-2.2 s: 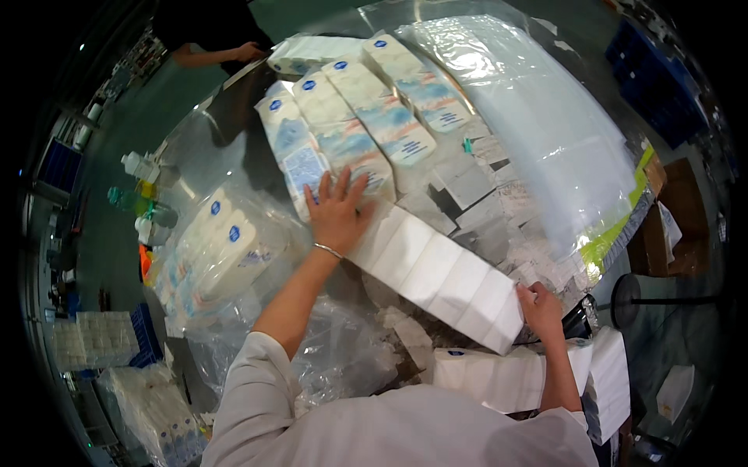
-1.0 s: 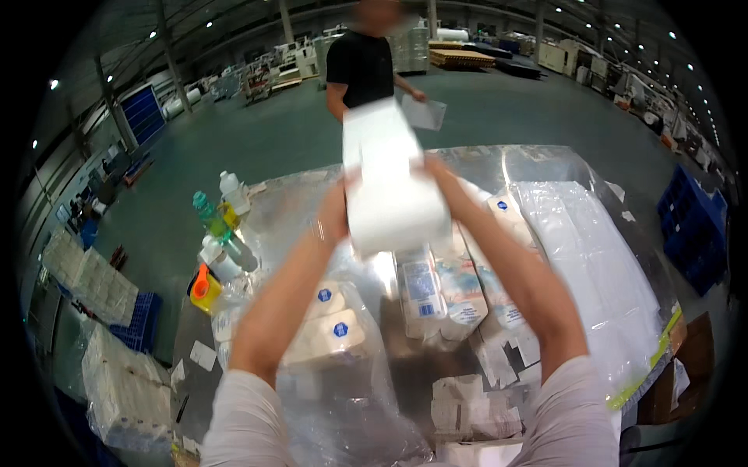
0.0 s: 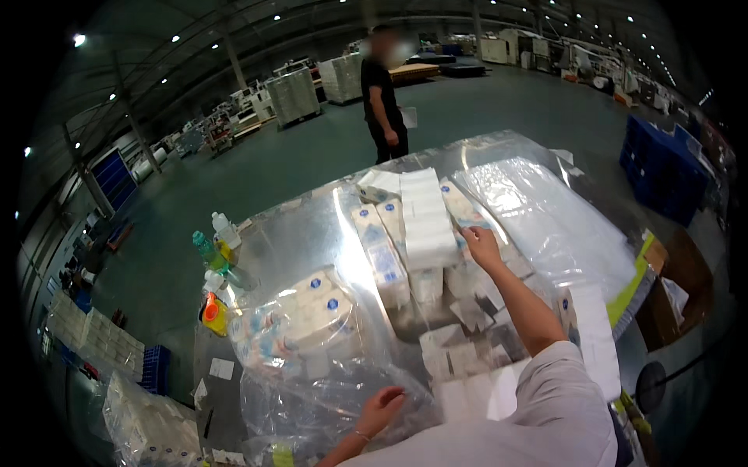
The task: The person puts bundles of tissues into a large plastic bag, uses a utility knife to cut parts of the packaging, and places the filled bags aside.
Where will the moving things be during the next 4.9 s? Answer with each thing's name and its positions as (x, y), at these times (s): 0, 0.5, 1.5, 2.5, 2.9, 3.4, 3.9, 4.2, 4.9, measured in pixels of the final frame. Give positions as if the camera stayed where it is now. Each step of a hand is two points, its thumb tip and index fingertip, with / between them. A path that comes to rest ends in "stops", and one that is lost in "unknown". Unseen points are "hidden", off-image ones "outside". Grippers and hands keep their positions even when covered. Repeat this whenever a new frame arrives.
white tissue roll pack: (485, 395) (485, 395) (485, 395) (479, 383) (462, 373) (451, 384) (458, 371) (457, 371) (477, 363)
white tissue roll pack: (588, 339) (588, 339) (588, 339) (588, 339) (588, 339) (588, 339) (588, 339) (581, 317) (547, 294)
left hand: (402, 401)/(401, 393) (387, 456)/(388, 448) outside (509, 462)/(541, 408) outside/(478, 423) (435, 405)/(421, 394) (451, 395)/(430, 378) (450, 401)/(442, 393) (465, 384)/(454, 372)
right hand: (466, 238)/(471, 241) (450, 433)/(447, 428) (522, 428)/(517, 420) (521, 353)/(539, 340) (523, 368)/(529, 378) (496, 395)/(496, 393) (495, 385)/(490, 387) (589, 310)/(590, 304) (562, 321)/(551, 325)

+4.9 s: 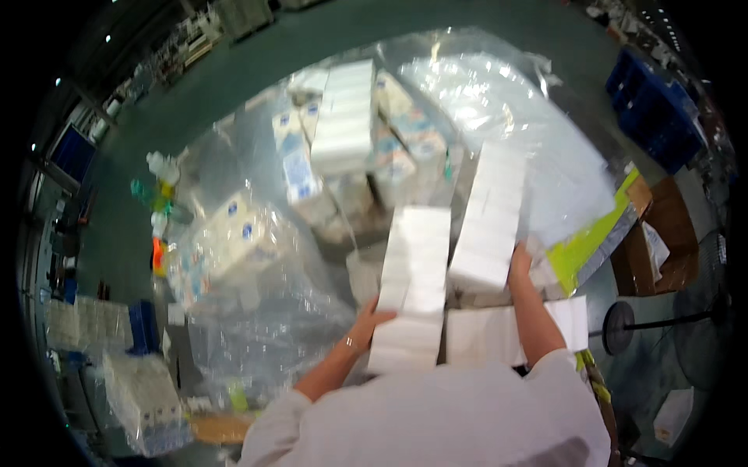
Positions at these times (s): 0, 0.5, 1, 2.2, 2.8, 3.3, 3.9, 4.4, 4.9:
white tissue roll pack: (413, 286) (411, 269) (292, 199) (283, 135) stops
white tissue roll pack: (489, 216) (482, 214) (473, 134) hidden hidden hidden (368, 95) stops
white tissue roll pack: (503, 334) (503, 334) (503, 334) (486, 316) (402, 304) (399, 364) (369, 410) (256, 434) (157, 325)
large clear plastic bag: (251, 292) (251, 292) (251, 292) (251, 292) (251, 292) (251, 292) (259, 316) (209, 324) (197, 362)
left hand: (394, 315)/(387, 296) (395, 295)/(392, 271) (265, 276)/(253, 238) (408, 310)/(416, 315) (377, 310)/(395, 302) (374, 332)/(391, 319) (259, 389)/(251, 372) (174, 386)/(180, 376) (217, 443)/(207, 442)
right hand: (518, 242)/(505, 244) (503, 229)/(490, 229) (514, 170)/(524, 137) (548, 279)/(563, 269) (436, 289)/(429, 284) (437, 281)/(416, 285) (477, 377)/(454, 362) (335, 404)/(324, 393) (174, 282)/(214, 255)

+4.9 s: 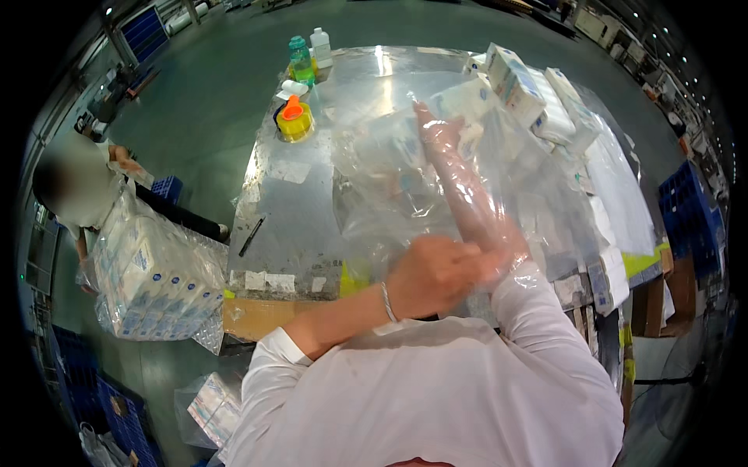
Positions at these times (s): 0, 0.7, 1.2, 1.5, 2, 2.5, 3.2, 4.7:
white tissue roll pack: (421, 123) (403, 93) (402, 95) (403, 99) (409, 101) (401, 101) (427, 92) hidden
white tissue roll pack: (605, 257) (605, 257) (605, 257) (605, 257) (605, 257) (605, 257) hidden (558, 252)
large clear plastic bag: (438, 187) (430, 179) (440, 181) (432, 182) (442, 184) (429, 179) (427, 158) (543, 203)
left hand: (481, 273)/(503, 256) (435, 315)/(456, 307) (437, 305)/(448, 292) (429, 303)/(435, 294) (347, 187)/(335, 177) (342, 154)/(335, 141) (374, 177)/(356, 167) (551, 241)/(543, 254)
right hand: (419, 112)/(461, 122) (434, 123)/(433, 120) (437, 132)/(433, 120) (455, 130)/(457, 118) (558, 272)/(551, 267) (488, 150)/(497, 125) (491, 191)/(494, 186) (574, 278)/(553, 275)

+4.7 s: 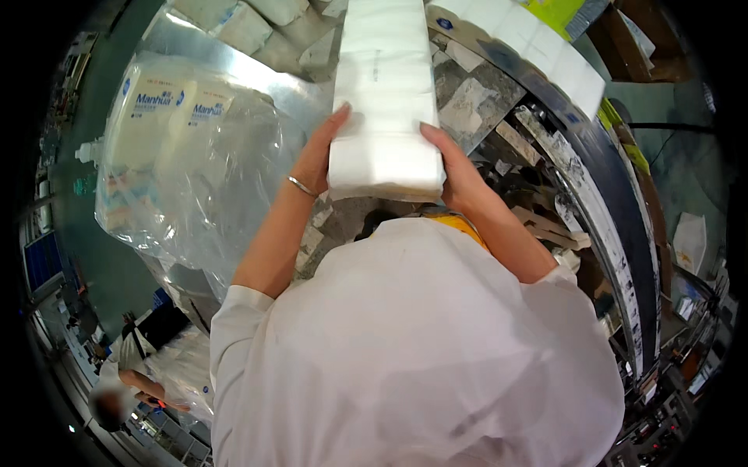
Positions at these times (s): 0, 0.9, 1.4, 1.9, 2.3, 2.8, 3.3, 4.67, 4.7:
white tissue roll pack: (386, 93) (213, 190) (181, 206) (592, 241) (566, 231) (386, 125) (286, 144) (381, 135) (381, 141)
left hand: (347, 105)/(369, 113) (156, 175)/(181, 130) (116, 208)/(146, 127) (380, 343)/(406, 286) (360, 314)/(367, 277) (345, 228)/(320, 128) (203, 126)/(249, 90) (364, 293)/(324, 209) (359, 296)/(313, 220)
right hand: (430, 120)/(407, 124) (389, 335)/(440, 213) (372, 333)/(420, 188) (558, 215)/(524, 154) (565, 200)/(534, 156) (491, 159)/(444, 99) (408, 246)/(395, 185) (496, 164)/(436, 130) (499, 171)/(439, 136)

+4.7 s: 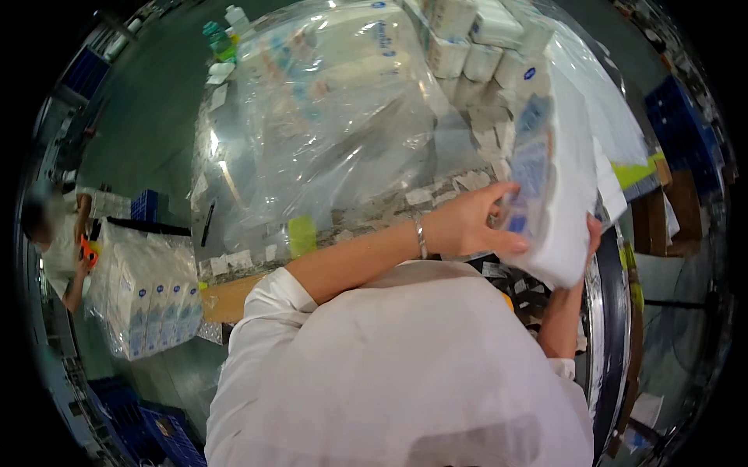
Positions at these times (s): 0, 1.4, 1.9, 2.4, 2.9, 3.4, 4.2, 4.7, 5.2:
white tissue roll pack: (552, 173) (327, 52) (347, 55) hidden hidden hidden hidden hidden hidden
white tissue roll pack: (609, 187) (609, 187) (609, 187) (600, 153) (586, 143) (618, 169) (564, 174) (530, 173) (424, 235)
large clear plastic bag: (333, 117) (312, 102) (352, 108) (361, 103) (340, 110) (340, 110) (340, 110) (340, 110) (333, 84)
left hand: (512, 241)/(510, 179) (314, 200)/(317, 192) (332, 226)/(333, 224) (397, 224)/(387, 214) (509, 146)/(509, 157) (548, 150)/(539, 167) (513, 196)/(489, 158) (387, 236)/(381, 152) (288, 193)/(287, 189)
right hand: (595, 219)/(565, 195) (308, 63)/(331, 38) (462, 154)/(468, 127) (609, 184)/(618, 189) (548, 182)/(543, 190) (585, 176)/(559, 174) (588, 195)/(556, 173) (605, 213)/(560, 175) (460, 180)/(418, 188)

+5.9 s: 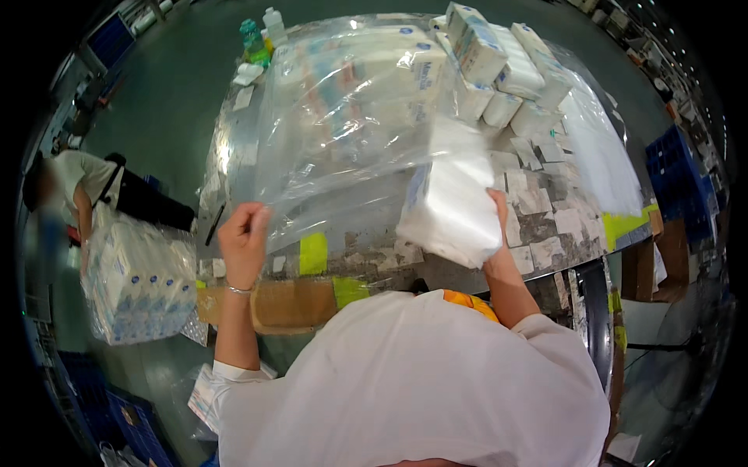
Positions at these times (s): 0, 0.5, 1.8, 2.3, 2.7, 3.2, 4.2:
white tissue roll pack: (475, 42) (475, 42) (498, 114) (541, 187) (558, 186) (569, 214) (574, 240)
white tissue roll pack: (452, 193) (386, 135) (372, 134) stops
large clear plastic bag: (351, 128) (381, 133) (375, 122) stops
left hand: (266, 211)/(266, 212) (329, 234)/(326, 235) (358, 223)/(338, 188) (489, 192)/(505, 209) (541, 174)/(542, 180) (555, 208)/(548, 181) (332, 240)/(320, 230)
right hand: (486, 190)/(455, 181) (380, 151)/(398, 135) (530, 142)/(523, 140) (557, 254)/(531, 237) (600, 254)/(570, 221) (582, 264)/(569, 233) (593, 275)/(579, 248)

